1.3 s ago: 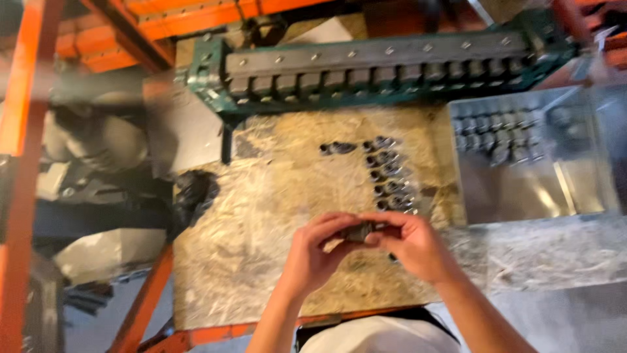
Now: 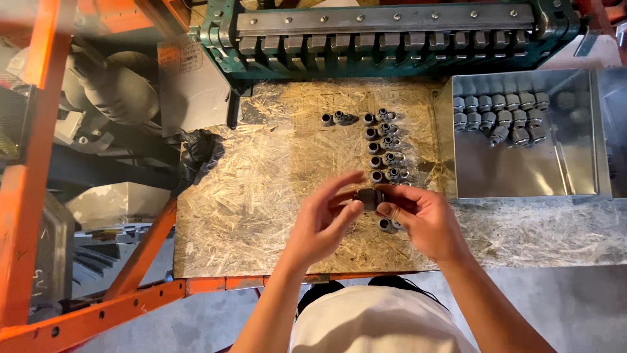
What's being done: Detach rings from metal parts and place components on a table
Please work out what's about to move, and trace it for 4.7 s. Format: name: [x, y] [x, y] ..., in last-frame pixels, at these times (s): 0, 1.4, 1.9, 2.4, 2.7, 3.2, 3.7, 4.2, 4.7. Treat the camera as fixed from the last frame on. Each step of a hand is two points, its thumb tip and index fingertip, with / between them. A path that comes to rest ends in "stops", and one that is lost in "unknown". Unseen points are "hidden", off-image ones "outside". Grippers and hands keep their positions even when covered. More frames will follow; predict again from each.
gray domed cap nut: [365, 199] [361, 194] [320, 148] [325, 136] stops
gray threaded fitting body: [378, 199] [374, 191] [400, 187] [411, 199] [389, 189] [351, 194] [344, 194] [347, 194] [349, 196]
thin metal ring: [383, 199] [381, 194] [413, 194] [428, 205] [407, 202] [364, 196] stops
left hand: [364, 202]/[362, 172] [371, 208]/[372, 185] [330, 153]/[323, 143] [333, 140]/[320, 128] [368, 177]/[372, 160] [353, 205]/[350, 182] [355, 205]/[349, 184] [358, 205]/[352, 184] [358, 207]/[355, 184]
right hand: [376, 205]/[375, 191] [377, 205]/[376, 185] [409, 205]/[406, 185] [424, 213]/[424, 195] [400, 208]/[401, 190] [361, 209]/[360, 184] [385, 186]/[370, 173] [390, 173]/[361, 179] [374, 203]/[366, 192]

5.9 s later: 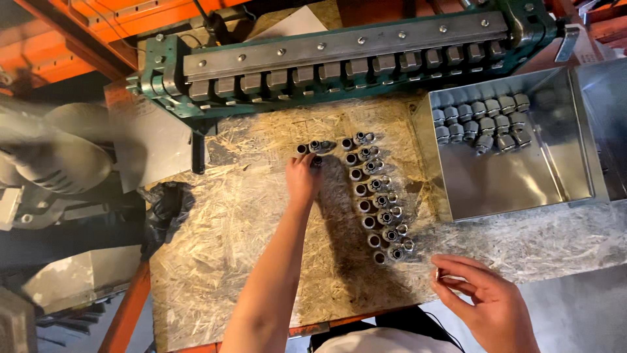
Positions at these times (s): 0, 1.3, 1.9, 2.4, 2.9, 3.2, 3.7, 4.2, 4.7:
thin metal ring: [436, 275] [328, 165] stops
gray domed cap nut: [483, 144] [483, 144] [478, 142] [387, 269] [346, 270] [346, 281] [352, 284] [348, 276] [346, 274]
gray threaded fitting body: [487, 138] hidden hidden [393, 262] [359, 253] [360, 260] [368, 260] [366, 255] [364, 255]
thin metal ring: hidden hidden hidden [402, 264] [364, 261] [367, 265] [373, 272] [371, 263] [369, 262]
left hand: [321, 169]/[315, 154] [289, 285]/[285, 279] [297, 286]/[299, 285] [389, 277]/[383, 247] [348, 275]/[341, 252] [350, 294]/[347, 268] [344, 291]/[339, 243] [316, 264]/[315, 230] [360, 310]/[347, 245]
right hand: [435, 286]/[433, 262] [382, 181]/[383, 171] [466, 145]/[484, 145] [392, 266]/[382, 243] [358, 273]/[354, 249] [360, 283]/[357, 254] [367, 280]/[365, 253] [368, 282]/[362, 255] [364, 278]/[359, 254]

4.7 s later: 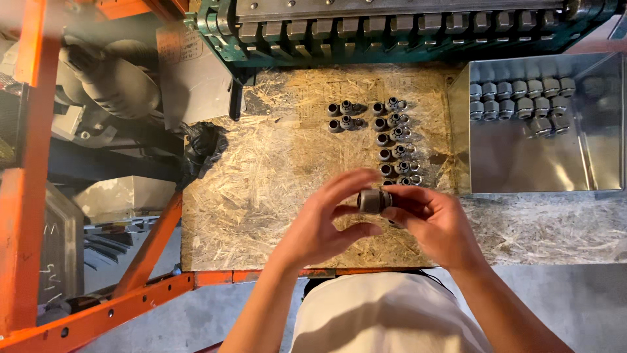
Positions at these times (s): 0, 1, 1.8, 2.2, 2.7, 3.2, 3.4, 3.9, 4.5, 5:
gray domed cap nut: [369, 201] [338, 163] [335, 143] stops
gray threaded fitting body: [385, 200] [404, 195] [421, 220] [393, 209] [367, 204] [368, 208] [365, 209] [362, 206] [365, 207] [335, 171]
thin metal ring: [391, 199] [419, 195] [436, 220] [405, 208] [380, 206] [380, 210] [380, 210] [378, 206] [380, 207] [410, 190]
left hand: [381, 222]/[375, 171] [356, 172]/[349, 160] [344, 151]/[330, 137] [389, 222]/[393, 201] [367, 213]/[367, 198] [369, 222]/[364, 201] [367, 220]/[362, 203] [365, 217]/[361, 197] [368, 216]/[363, 194] [350, 178]/[344, 164]
right hand: [384, 213]/[382, 193] [413, 210]/[414, 188] [429, 232]/[429, 211] [397, 223]/[399, 198] [391, 219]/[381, 201] [399, 206]/[383, 191] [407, 192]/[387, 182] [420, 191]/[397, 193] [388, 203]/[376, 197] [408, 202]/[406, 181]

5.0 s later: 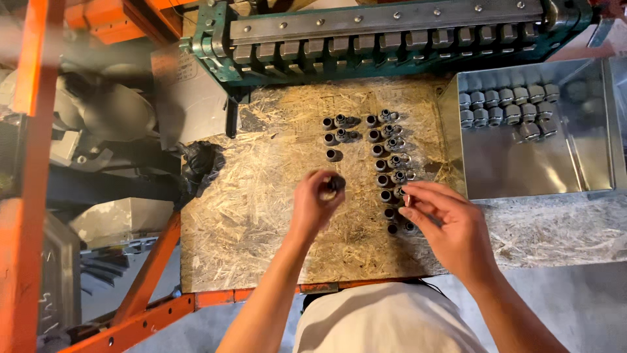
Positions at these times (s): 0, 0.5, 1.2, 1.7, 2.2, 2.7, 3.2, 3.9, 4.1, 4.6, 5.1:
gray threaded fitting body: [332, 184] [342, 149] stops
thin metal ring: [408, 200] [466, 228] [360, 151] stops
gray domed cap nut: [529, 130] [529, 130] [529, 130] [529, 130] [529, 130] [531, 132] [540, 160] [424, 226] [396, 221] [375, 227] [368, 233]
gray threaded fitting body: hidden hidden hidden hidden hidden hidden [540, 166] [426, 222] [402, 218] [387, 224] [381, 227]
thin metal ring: hidden hidden hidden hidden hidden hidden hidden hidden [407, 219] [392, 220] [386, 224]
left hand: [347, 191]/[340, 177] [346, 157]/[342, 141] [316, 249]/[310, 240] [306, 270]/[305, 267] [349, 256]/[348, 253] [368, 261]/[367, 263] [413, 253]/[411, 250] [419, 236]/[425, 215] [396, 225]/[392, 207] [352, 215]/[353, 189] [373, 235]/[365, 195]
right hand: [406, 212]/[403, 191] [457, 240]/[466, 218] [360, 161]/[363, 152] [358, 160]/[364, 152] [492, 180]/[499, 174] [519, 137]/[536, 128] [523, 159]/[527, 162] [423, 232]/[415, 214] [401, 230]/[397, 207] [384, 234]/[383, 211] [378, 232]/[379, 211]

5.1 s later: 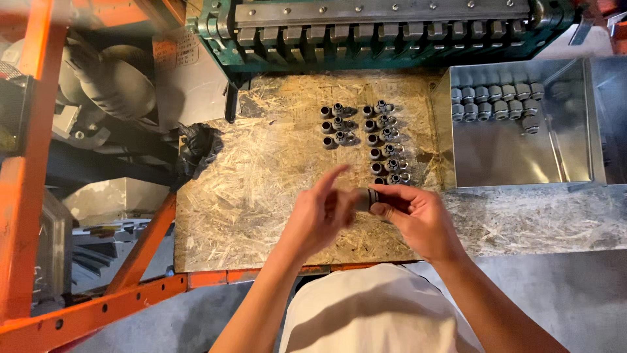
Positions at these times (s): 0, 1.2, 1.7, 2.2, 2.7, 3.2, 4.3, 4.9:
gray domed cap nut: [361, 200] [356, 197] [327, 168] [327, 157] stops
gray threaded fitting body: [372, 199] [368, 197] [395, 204] [392, 210] [357, 199] [341, 185] [348, 194] [339, 160]
thin metal ring: [377, 198] [376, 196] [407, 204] [403, 210] [367, 196] [354, 183] [361, 191] [399, 188]
left hand: [365, 203]/[359, 167] [362, 187]/[363, 191] [334, 171]/[326, 158] [337, 163]/[323, 155] [361, 210]/[358, 186] [348, 193]/[340, 172] [352, 199]/[352, 177] [345, 165]/[340, 154]
right hand: [369, 205]/[371, 187] [367, 207]/[367, 188] [410, 215]/[404, 196] [400, 224]/[396, 203] [367, 205]/[368, 189] [375, 175]/[370, 159] [366, 188]/[359, 187] [398, 199]/[400, 175]

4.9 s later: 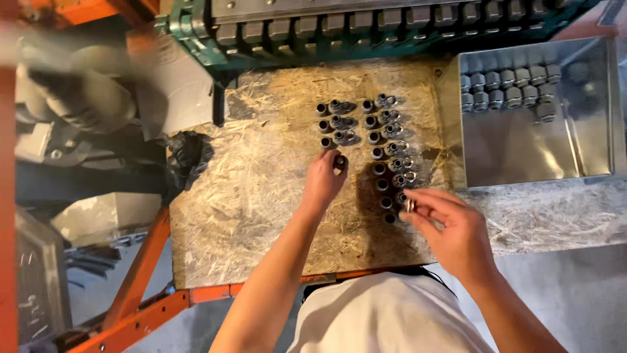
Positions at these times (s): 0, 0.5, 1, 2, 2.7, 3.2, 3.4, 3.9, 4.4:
thin metal ring: [409, 205] [423, 217] [358, 149] stops
gray fitting with cap and ring: [546, 112] [546, 112] [546, 112] [546, 112] [464, 172] [391, 231] [377, 238] [378, 231] [376, 231]
left hand: [346, 167]/[340, 156] [347, 162]/[342, 146] [333, 235]/[324, 237] [339, 250]/[333, 256] [405, 224]/[397, 197] [394, 239]/[389, 216] [376, 227]/[374, 223] [355, 220]/[353, 187] [365, 231]/[356, 191]
right hand: [408, 216]/[409, 190] [419, 225]/[418, 207] [358, 156]/[359, 143] [532, 130]/[544, 125] [465, 178]/[467, 154] [396, 229]/[393, 206] [383, 239]/[385, 217] [384, 230]/[386, 208] [383, 231]/[382, 211]

